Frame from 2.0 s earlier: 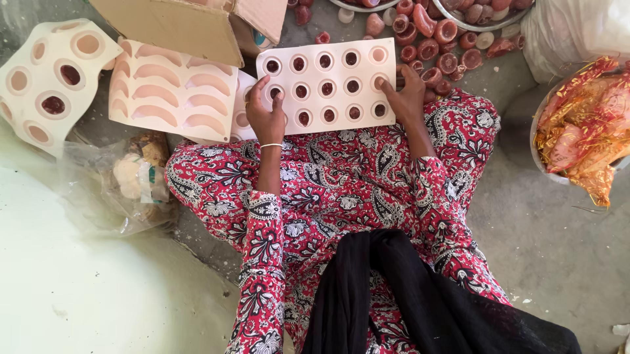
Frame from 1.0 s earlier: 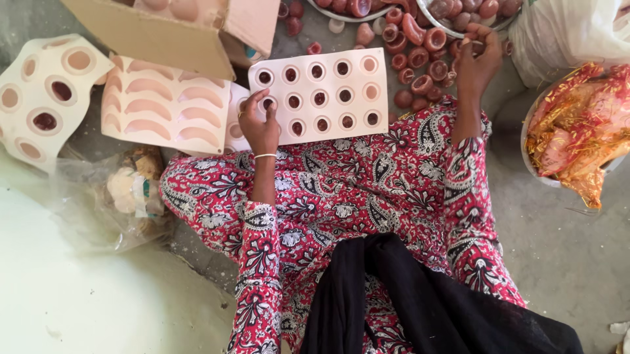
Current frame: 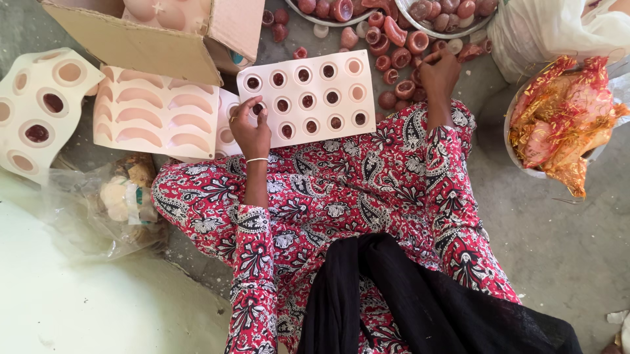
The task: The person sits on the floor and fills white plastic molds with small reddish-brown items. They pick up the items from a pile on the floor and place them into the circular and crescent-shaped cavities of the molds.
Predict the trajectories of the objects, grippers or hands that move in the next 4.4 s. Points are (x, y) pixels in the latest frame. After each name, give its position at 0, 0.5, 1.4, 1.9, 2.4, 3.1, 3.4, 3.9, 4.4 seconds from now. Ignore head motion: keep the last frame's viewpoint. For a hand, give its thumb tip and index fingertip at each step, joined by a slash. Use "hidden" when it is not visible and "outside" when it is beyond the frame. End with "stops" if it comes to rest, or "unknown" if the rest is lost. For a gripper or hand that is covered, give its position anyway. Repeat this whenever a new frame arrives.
white silicone mold with fifteen round cavities: (307, 99) (306, 101) (307, 100) (310, 98) (312, 99) (308, 106) (307, 105) (314, 100) (319, 102)
left hand: (266, 112)/(260, 100) (267, 114)/(260, 101) (269, 115)/(264, 103) (267, 112)/(263, 101) (269, 110)/(266, 100) (267, 118)/(264, 109) (267, 118)/(265, 109) (355, 103)/(354, 86) (350, 108)/(351, 64)
right hand: (418, 61)/(429, 61) (427, 49)/(427, 56) (447, 31)/(444, 43) outside outside (361, 94)/(364, 84) (360, 96)/(360, 83) (362, 100)/(370, 85) (359, 106)/(377, 86)

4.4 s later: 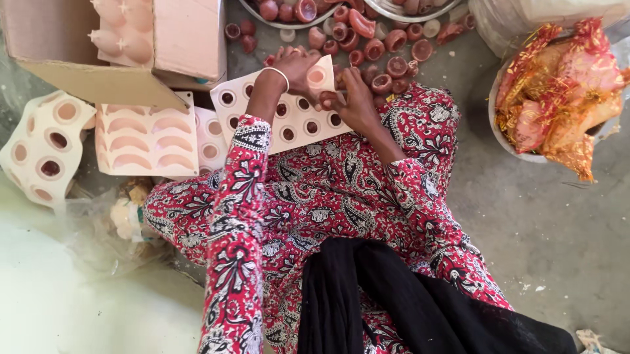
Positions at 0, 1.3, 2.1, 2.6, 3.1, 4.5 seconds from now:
white silicone mold with fifteen round cavities: (285, 106) (280, 122) (287, 116) (283, 119) (282, 124) (285, 109)
left hand: (318, 108)/(316, 63) (312, 101)/(309, 102) (321, 96)/(322, 66) (324, 101)/(322, 89) (319, 115)/(315, 105) (280, 136)/(256, 108)
right hand: (325, 105)/(338, 82) (327, 94)/(333, 83) (322, 99)/(325, 77) (328, 95)/(326, 81) (324, 92)/(319, 80) (328, 92)/(334, 71)

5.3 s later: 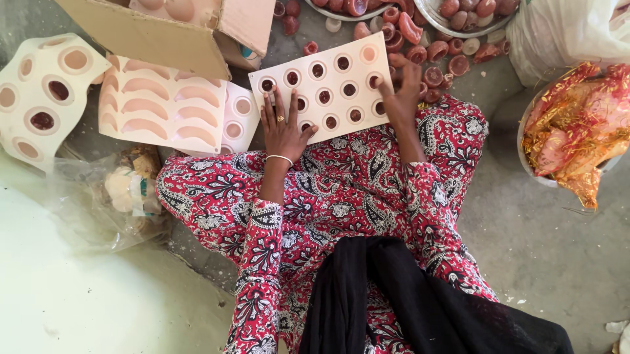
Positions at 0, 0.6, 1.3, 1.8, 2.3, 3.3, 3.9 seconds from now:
right hand: (381, 82)/(393, 60) (377, 85)/(386, 70) (397, 68)/(400, 61) (398, 67)/(398, 62) (403, 64)/(402, 60) (415, 32)/(424, 2) (448, 17)/(441, 14)

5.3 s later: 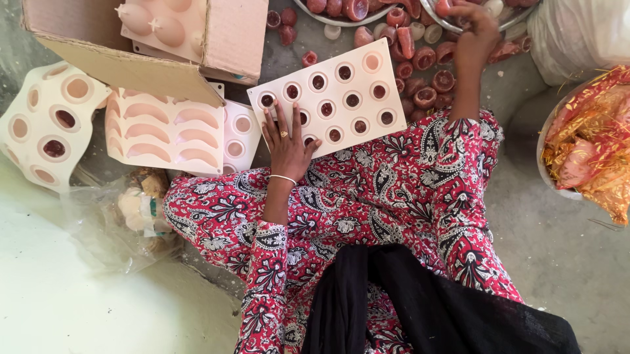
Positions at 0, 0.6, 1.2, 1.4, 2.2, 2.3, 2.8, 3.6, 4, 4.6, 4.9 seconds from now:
white silicone mold with fifteen round cavities: (327, 107) (326, 107) (321, 106) (321, 106) (321, 106) (321, 106) (321, 106) (321, 106) (317, 101) (314, 104) (312, 103)
reddish-brown rounded piece: (446, 8) (438, 6) (460, 8) (462, 10) (463, 14) (461, 19) (429, 44) (399, 94) (418, 77) (487, 57) (493, 51)
small red cup-shaped piece: hidden hidden hidden hidden hidden hidden (320, 55) (275, 66) stops
left hand: (321, 140)/(293, 102) (320, 143)/(293, 103) outside (339, 11)/(344, 2) (329, 8)/outside (319, 5)/outside (307, 51)/(317, 53) (263, 129)/(263, 124) (258, 127)/(240, 119) stops
right hand: (467, 28)/(455, 11) (435, 19)/(433, 12) (452, 5)/outside (453, 2)/outside (453, 6)/(452, 6) (451, 8)/(449, 10) (419, 39)/(414, 33) (381, 102)/(391, 87) (426, 79)/(429, 68) (485, 51)/(491, 41) (497, 53)/(512, 40)

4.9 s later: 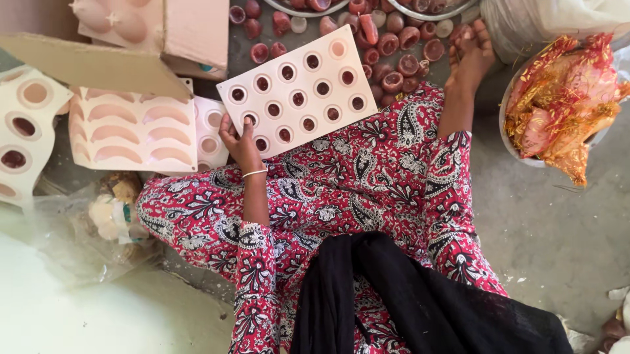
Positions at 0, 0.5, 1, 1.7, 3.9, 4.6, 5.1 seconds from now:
white silicone mold with fifteen round cavities: (297, 96) (298, 100) (298, 101) (300, 104) (301, 105) (304, 115) (306, 112)
reddish-brown rounded piece: (463, 36) (428, 58) (403, 62) (399, 72) hidden hidden hidden
left hand: (247, 121)/(229, 115) (247, 121)/(229, 115) (247, 123)/(229, 116) (249, 125)/(231, 118) (255, 123)/(235, 116) (261, 120)/(238, 114) (248, 129)/(237, 121)
right hand: (466, 38)/(478, 25) (431, 51)/(440, 30) (422, 56)/(417, 51) (400, 72)/(413, 53) unknown

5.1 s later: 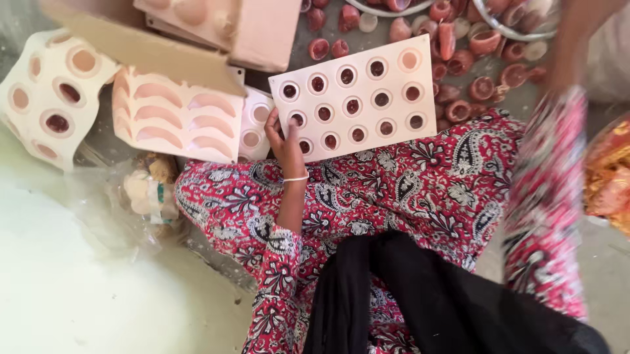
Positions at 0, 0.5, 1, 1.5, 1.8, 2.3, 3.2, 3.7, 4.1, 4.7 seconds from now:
white silicone mold with fifteen round cavities: (352, 104) (355, 93) (351, 108) (356, 107) (363, 107) (363, 114) (364, 118) (356, 121) (362, 118) (355, 118)
pinkish-red dome-shaped piece: hidden (454, 71) (447, 63) (440, 69) (420, 89) (415, 92) (408, 93) (407, 91) (406, 88) (405, 85)
left hand: (289, 120)/(279, 109) (271, 113)/(277, 101) (300, 119)/(285, 106) (410, 62)/(401, 48) (411, 63)/(403, 63) (402, 85)/(399, 74) (403, 93)/(415, 73) (396, 91)/(395, 96) (405, 96)/(406, 61) (398, 82)/(405, 57)

